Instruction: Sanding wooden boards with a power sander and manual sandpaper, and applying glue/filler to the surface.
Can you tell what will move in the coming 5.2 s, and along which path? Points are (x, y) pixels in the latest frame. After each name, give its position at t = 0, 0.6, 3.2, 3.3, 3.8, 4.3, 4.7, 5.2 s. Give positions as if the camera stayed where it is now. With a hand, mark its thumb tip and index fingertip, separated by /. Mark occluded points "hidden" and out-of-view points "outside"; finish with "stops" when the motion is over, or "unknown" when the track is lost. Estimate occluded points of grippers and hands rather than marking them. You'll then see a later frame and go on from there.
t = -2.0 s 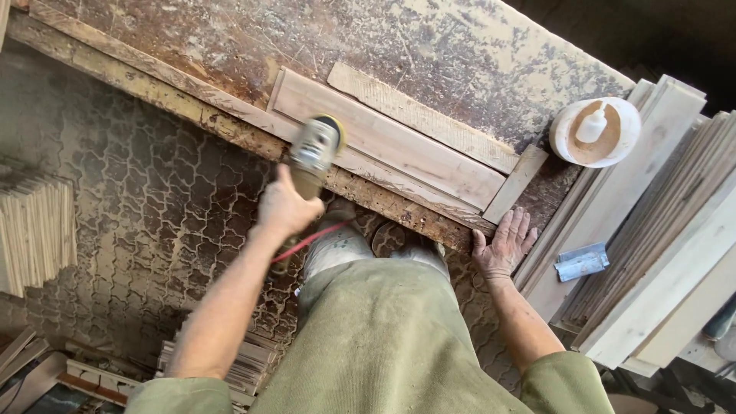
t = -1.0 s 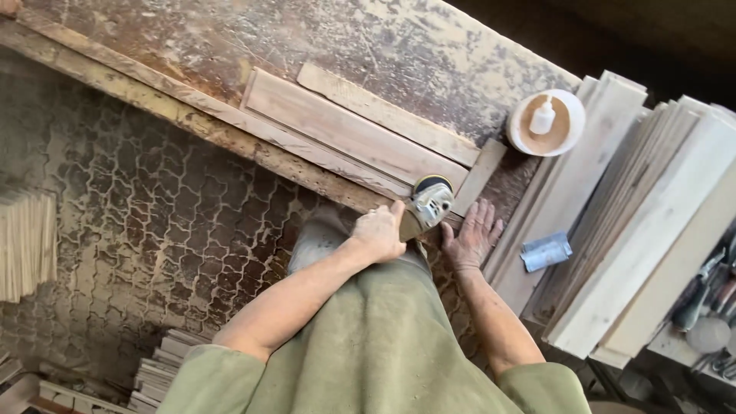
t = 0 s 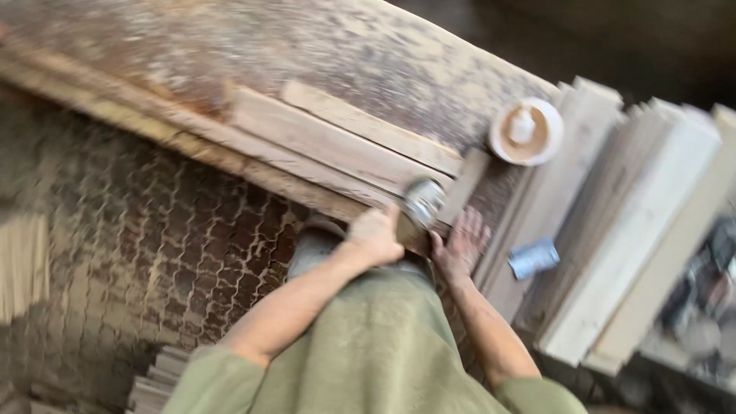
power sander with yellow disc: (411, 221) (220, 164) (133, 245) (141, 234) (139, 261) (106, 264) (63, 254) (176, 188)
pinkish wooden board: (339, 145) (341, 165) hidden hidden hidden hidden hidden hidden
pale wooden board: (633, 241) (633, 241) (633, 241) (677, 256) (674, 319) (302, 186) (280, 153) (324, 152)
left hand: (395, 245)/(385, 216) (238, 190)/(216, 169) (147, 252)/(148, 232) (156, 246)/(153, 228) (156, 265)/(145, 247) (148, 261)/(109, 248) (126, 259)/(73, 236) (204, 213)/(180, 191)
right hand: (427, 235)/(458, 211) (373, 188)/(379, 159) (556, 262)/(615, 271) (571, 279)/(632, 278) (621, 335)/(633, 322) (377, 212)/(364, 196) (324, 184)/(319, 163) (412, 215)/(414, 189)

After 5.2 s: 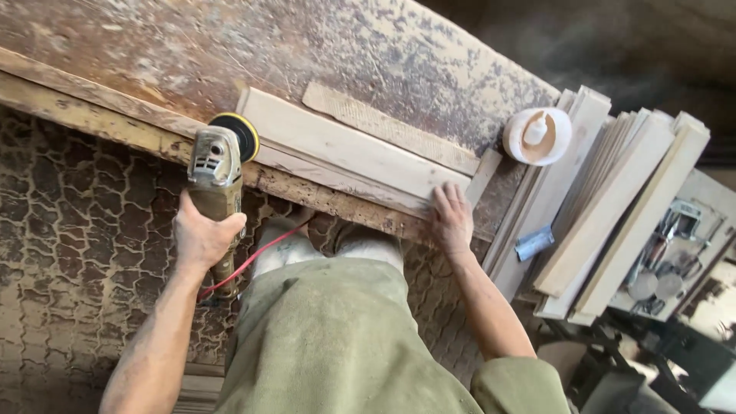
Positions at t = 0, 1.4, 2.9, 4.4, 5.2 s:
power sander with yellow disc: (217, 195) (136, 197) (186, 127) stops
pale wooden board: (354, 152) (359, 159) (359, 159) (339, 150) (334, 143)
small white glue bottle: (535, 131) (535, 131) (558, 144) (383, 216) (354, 176)
left hand: (243, 219)/(210, 196) (146, 220)/(161, 166) (373, 230)/(361, 219) (389, 223)/(374, 214) (358, 183)/(347, 184)
right hand: (426, 207)/(431, 185) (229, 307)/(197, 269) (538, 142)/(547, 138) (412, 176)/(413, 175) (378, 210)/(390, 167)

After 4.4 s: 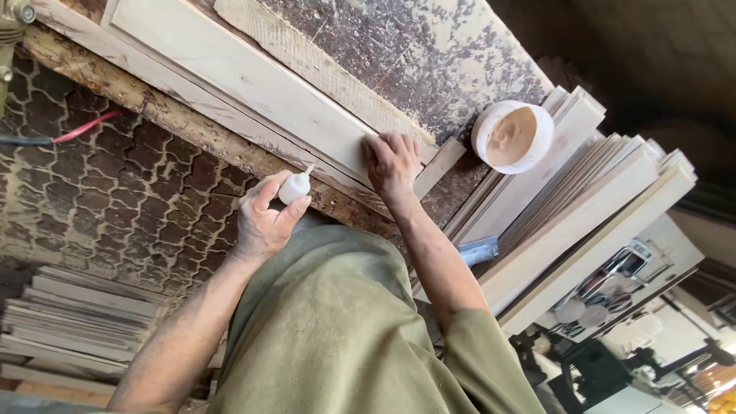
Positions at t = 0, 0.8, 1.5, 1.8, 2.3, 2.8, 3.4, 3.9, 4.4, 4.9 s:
pale wooden board: (253, 83) (254, 75) (259, 69) stops
small white glue bottle: (294, 187) (295, 110) (271, 85) (238, 69) (164, 61) outside (159, 6) (140, 35) (159, 88) (91, 117)
left hand: (311, 195)/(295, 178) (290, 132)/(277, 130) (283, 113)/(273, 128) (270, 106)/(263, 117) (213, 103)/(198, 97) (227, 58)/(224, 55) (192, 61)/(189, 64) (202, 95)/(191, 98) (205, 115)/(198, 116) (198, 148)/(192, 139)
right hand: (366, 140)/(367, 139) (316, 170)/(344, 121) (341, 184)/(376, 139) (321, 183)/(358, 139) (245, 162)/(238, 94) (291, 166)/(292, 108) (295, 160)/(296, 110) (430, 154)/(453, 134) (524, 153)/(524, 151) (307, 118)/(304, 115)

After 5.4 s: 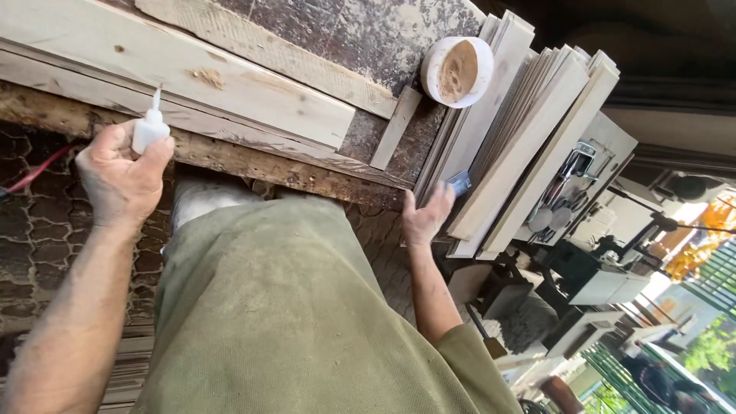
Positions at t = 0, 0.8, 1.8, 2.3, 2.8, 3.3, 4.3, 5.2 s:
small white glue bottle: (151, 131) outside outside outside (239, 121) (268, 113) (203, 92) (6, 9)
blue sandpaper piece: (458, 184) (315, 121) (93, 64) (235, 105) (344, 129) (350, 128) (354, 119) (332, 108)
left hand: (164, 138)/(152, 131) outside (12, 2)/outside (41, 17)/outside (249, 128)/(235, 126) (279, 116)/(265, 122) (218, 99)/(200, 102) (27, 16)/(20, 22)
right hand: (406, 190)/(439, 180) (309, 130)/(310, 104) (130, 100)/(93, 53) (263, 128)/(231, 85) (335, 152)/(336, 118) (342, 150)/(347, 119) (351, 138)/(349, 109) (330, 124)/(327, 95)

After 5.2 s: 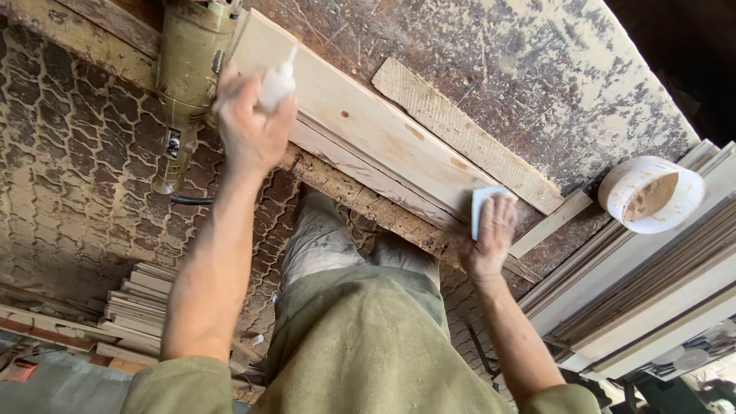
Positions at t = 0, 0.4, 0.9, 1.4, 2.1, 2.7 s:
small white glue bottle: (276, 86) (264, 67) (278, 83) (286, 105) (439, 212) (417, 197)
blue sandpaper piece: (486, 208) (299, 66) (386, 152) (500, 207) (527, 237) (533, 242)
left hand: (287, 94)/(280, 97) (274, 78)/(271, 65) (295, 100)/(287, 80) (299, 121)/(286, 103) (449, 224)/(434, 215) (427, 205)/(411, 207)
right hand: (476, 219)/(489, 199) (297, 123)/(288, 82) (382, 183)/(396, 141) (468, 214)/(493, 196) (512, 253)/(530, 232) (519, 257)/(538, 237)

